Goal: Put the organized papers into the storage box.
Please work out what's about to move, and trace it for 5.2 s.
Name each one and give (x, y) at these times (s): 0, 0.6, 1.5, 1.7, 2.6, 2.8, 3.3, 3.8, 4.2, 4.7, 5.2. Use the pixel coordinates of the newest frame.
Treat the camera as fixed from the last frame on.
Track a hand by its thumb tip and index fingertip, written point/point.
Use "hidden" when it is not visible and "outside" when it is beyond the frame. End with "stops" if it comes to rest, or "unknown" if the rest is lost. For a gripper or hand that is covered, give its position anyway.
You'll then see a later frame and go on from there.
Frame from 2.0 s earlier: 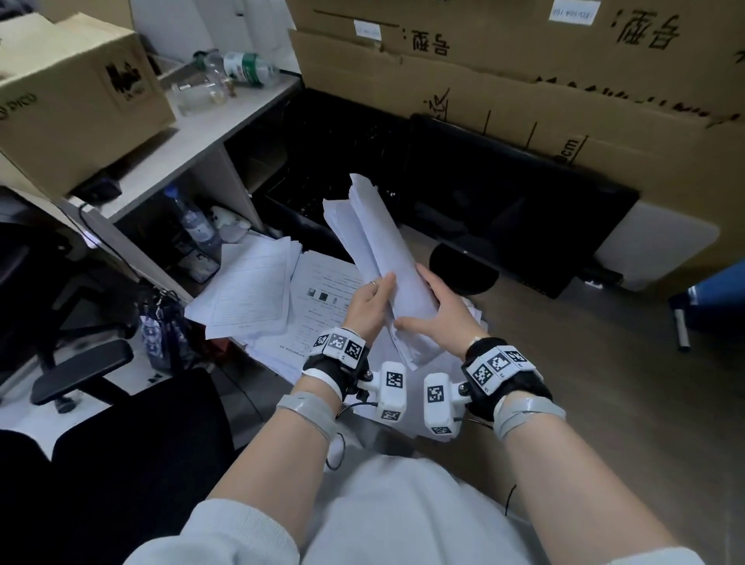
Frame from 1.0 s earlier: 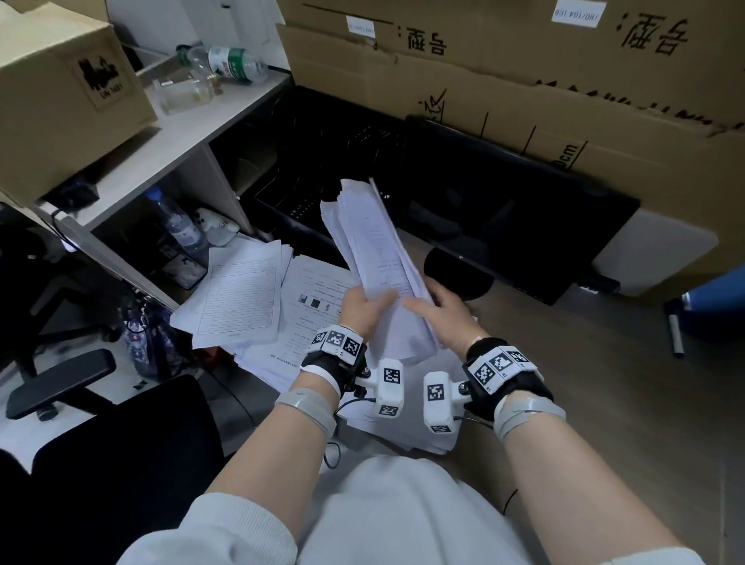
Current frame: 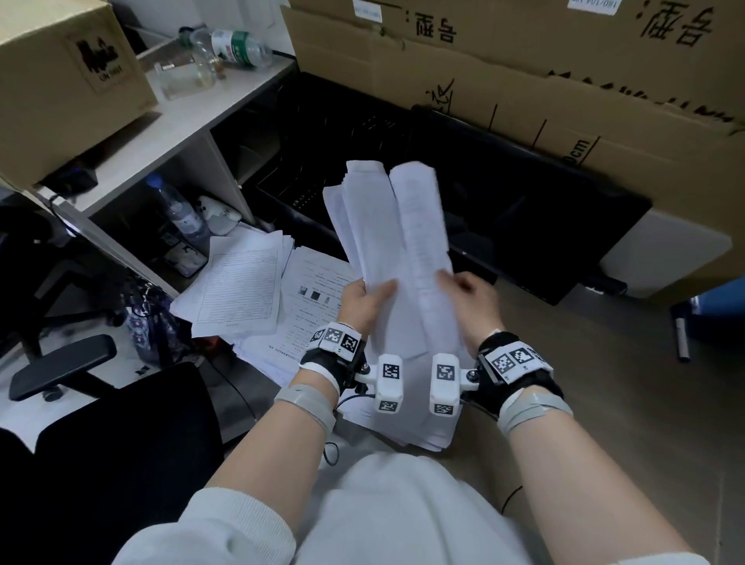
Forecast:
curled bundle of white papers: (372, 254) (340, 279) (211, 265) (230, 263) (278, 251) (276, 248) (279, 246) (280, 256) (273, 264) (292, 268) (356, 270)
sheet with printed paragraphs: (426, 247) (406, 292) (284, 291) (310, 298) (296, 248) stops
blank white sheet: hidden hidden hidden hidden hidden hidden hidden hidden (331, 287) (340, 287) (410, 305)
left hand: (394, 285)/(392, 286) (345, 307)/(344, 309) (217, 291)/(219, 299) (232, 288)/(234, 295) (276, 263)/(285, 282) (279, 253)/(289, 276) (278, 244)/(286, 269) (288, 267)/(288, 283) (268, 274)/(268, 282) (285, 293)/(286, 293) (350, 296)/(352, 302)
right hand: (441, 272)/(441, 287) (427, 308)/(424, 322) (325, 312)/(332, 310) (345, 323)/(351, 325) (265, 283)/(299, 265) (271, 280)/(299, 260) (268, 284)/(303, 260) (273, 300)/(302, 276) (332, 303)/(330, 315) (330, 307)/(324, 314) (413, 326)/(420, 330)

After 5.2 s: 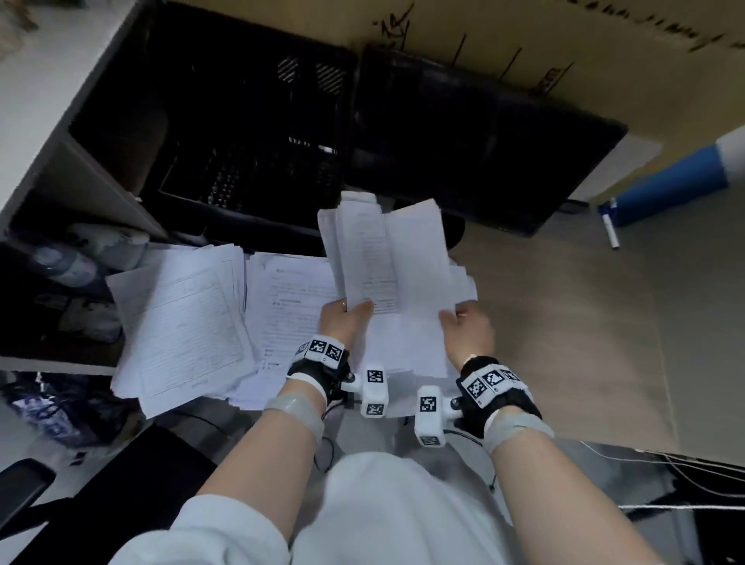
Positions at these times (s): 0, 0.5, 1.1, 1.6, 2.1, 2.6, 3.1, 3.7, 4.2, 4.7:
curled bundle of white papers: (365, 274) (368, 302) (398, 298) (327, 282) (295, 285) (285, 273) (254, 318) (119, 307) (90, 295) (118, 289)
blank white sheet: (419, 285) (430, 319) (434, 315) stops
sheet with faint column of marks: hidden hidden hidden hidden hidden (331, 292) (361, 307) (274, 308) (201, 311) (203, 302)
left hand: (371, 305)/(374, 310) (383, 328)/(382, 334) (399, 306)/(409, 318) (324, 288)/(341, 306) (282, 300)/(301, 312) (297, 321)/(289, 328) (280, 356)/(275, 365) (163, 355)/(153, 387) (108, 341)/(81, 368) (123, 329)/(128, 335)
right hand: (445, 312)/(449, 312) (467, 345)/(484, 334) (425, 358)/(413, 296) (341, 354)/(354, 284) (338, 334)/(335, 287) (323, 332)/(344, 309) (412, 334)/(407, 350) (321, 329)/(317, 324) (239, 338)/(241, 332) (219, 338)/(243, 337)

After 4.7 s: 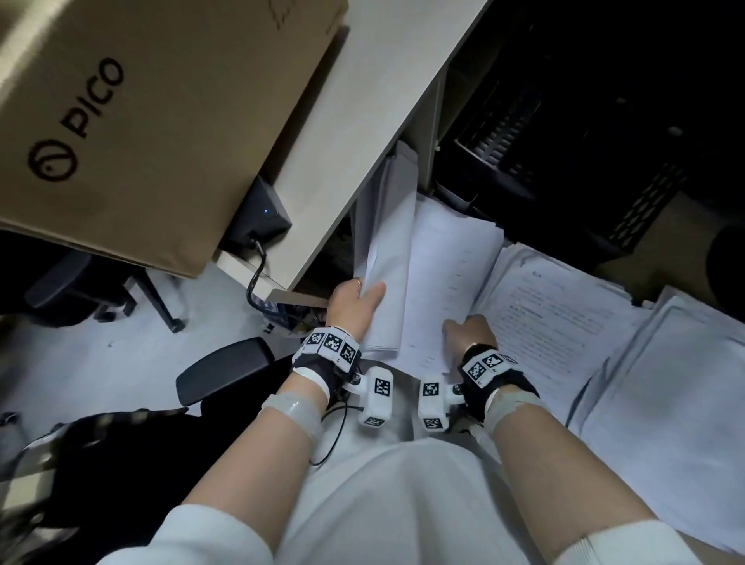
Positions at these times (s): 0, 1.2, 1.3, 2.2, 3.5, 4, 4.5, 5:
curled bundle of white papers: (389, 245) (542, 335) (549, 332) (586, 351) (425, 304) (368, 286) (389, 284) (461, 275)
sheet with faint column of marks: (447, 280) (426, 359) (426, 359) (426, 359) (426, 359) (426, 359) hidden hidden
sheet with printed table: hidden hidden hidden hidden (487, 332) (454, 317) (454, 284) (390, 301)
left hand: (382, 287)/(383, 293) (530, 374)/(527, 381) (547, 387)/(536, 378) (598, 428)/(560, 407) (417, 355)/(417, 363) (369, 336)/(369, 353) (380, 312)/(374, 347) (470, 315)/(461, 329)
right hand: (450, 324)/(465, 327) (571, 400)/(552, 391) (585, 398)/(565, 382) (601, 456)/(601, 466) (508, 351)/(504, 352) (487, 346)/(491, 366) (434, 313)/(460, 288) (444, 347)/(476, 287)

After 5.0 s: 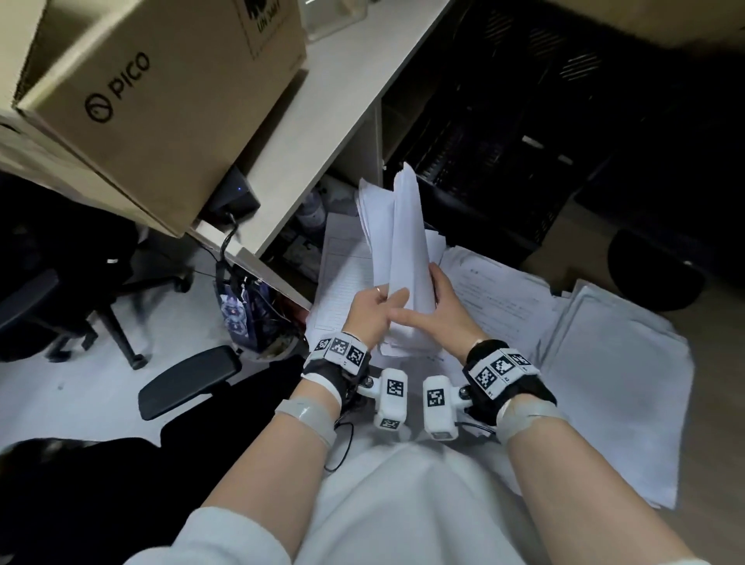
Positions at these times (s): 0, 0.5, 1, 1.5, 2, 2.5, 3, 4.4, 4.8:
curled bundle of white papers: (402, 254) (401, 275) (350, 246) (342, 263) (386, 254) (390, 283) (402, 278) (418, 231) (404, 232)
sheet with faint column of marks: hidden (457, 279) (423, 283) (401, 278) (336, 295) stops
left hand: (411, 287)/(407, 304) (406, 312)/(399, 321) (346, 302)/(335, 323) (342, 297)/(345, 317) (379, 279)/(398, 286) (387, 292)/(406, 302) (422, 302)/(426, 313) (416, 273)/(424, 284) (396, 267)/(412, 281)
right hand: (389, 310)/(416, 267) (465, 305)/(454, 306) (446, 321)/(443, 330) (396, 298)/(420, 292) (388, 332)/(413, 269) (413, 321)/(419, 289) (411, 332)/(427, 287) (430, 289)/(434, 293) (426, 283)/(429, 291)

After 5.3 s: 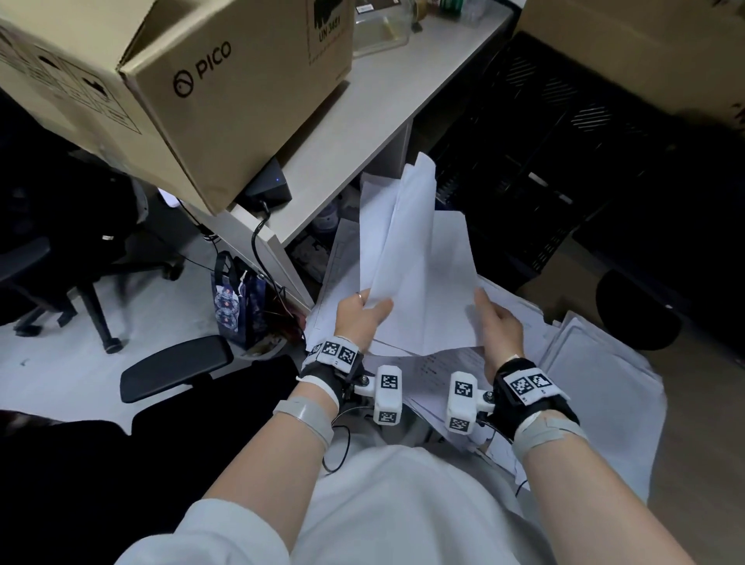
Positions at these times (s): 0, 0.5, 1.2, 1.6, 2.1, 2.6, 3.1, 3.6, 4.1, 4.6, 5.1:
curled bundle of white papers: (396, 247) (410, 250) (391, 271) (501, 291) (584, 339) (653, 394) (675, 405) (632, 384) (628, 409) (603, 408) (610, 405)
blank white sheet: (449, 285) (443, 295) (435, 308) (551, 360) (614, 426) (732, 447) (732, 447) (732, 447) hidden hidden hidden
blank white sheet: hidden hidden hidden hidden hidden hidden hidden (708, 431) outside stops
sheet with printed table: hidden hidden hidden hidden hidden hidden hidden hidden hidden (656, 433) (666, 415)
left hand: (389, 302)/(392, 291) (409, 288)/(413, 293) (387, 320)/(389, 315) (478, 343)/(476, 341) (558, 373)/(562, 400) (639, 413)/(644, 442) (667, 430)/(678, 446) (624, 436)/(601, 450) (614, 431)/(602, 455) (584, 436)/(592, 460) (603, 450)/(597, 440)
right hand: (476, 293)/(475, 303) (408, 307)/(404, 295) (456, 330)/(460, 336) (580, 420)/(594, 422) (645, 476)/(660, 476) (673, 454)/(669, 415) (696, 483)/(684, 410) (694, 463)/(683, 465) (665, 466)/(656, 421) (661, 471)/(653, 469) (708, 449)/(667, 464)

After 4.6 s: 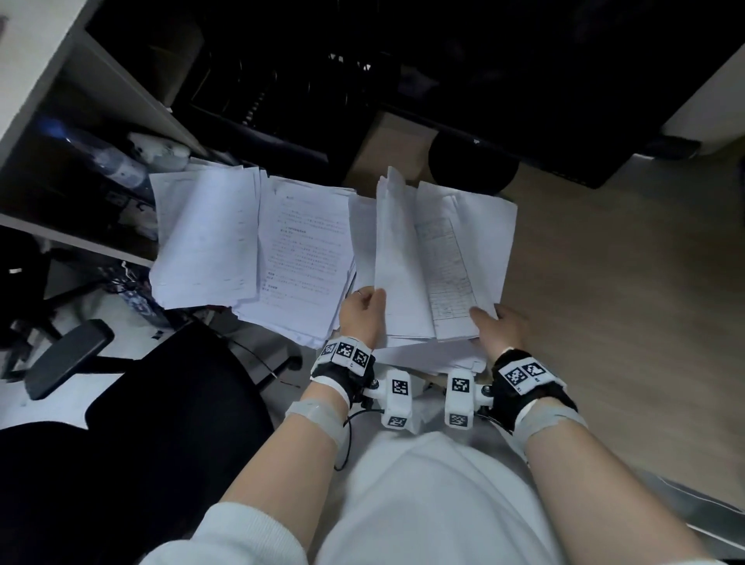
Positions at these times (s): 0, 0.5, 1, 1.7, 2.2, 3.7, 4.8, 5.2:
curled bundle of white papers: (398, 262) (405, 258) (380, 238) (217, 238) (109, 225) (273, 227) (386, 241) (395, 244)
blank white sheet: hidden (453, 245) (469, 267) (469, 267) (469, 267) (469, 267) hidden hidden
sheet with printed table: (445, 268) (434, 247) (426, 257) (301, 231) (217, 234) (202, 242) stops
blank white sheet: hidden hidden hidden hidden hidden (335, 208) (478, 226) (478, 226)
left hand: (380, 294)/(374, 311) (402, 301)/(404, 294) (378, 279)/(373, 276) (224, 293)/(221, 286) (111, 272)/(112, 265) (308, 273)/(308, 285) (384, 236)/(394, 258) (396, 260)/(381, 275)
right hand: (473, 304)/(474, 306) (487, 265)/(475, 295) (506, 302)/(539, 297) (332, 261)/(335, 273) (233, 257)/(239, 269) (386, 255)/(388, 270) (399, 290)/(415, 244) (455, 256)/(448, 271)

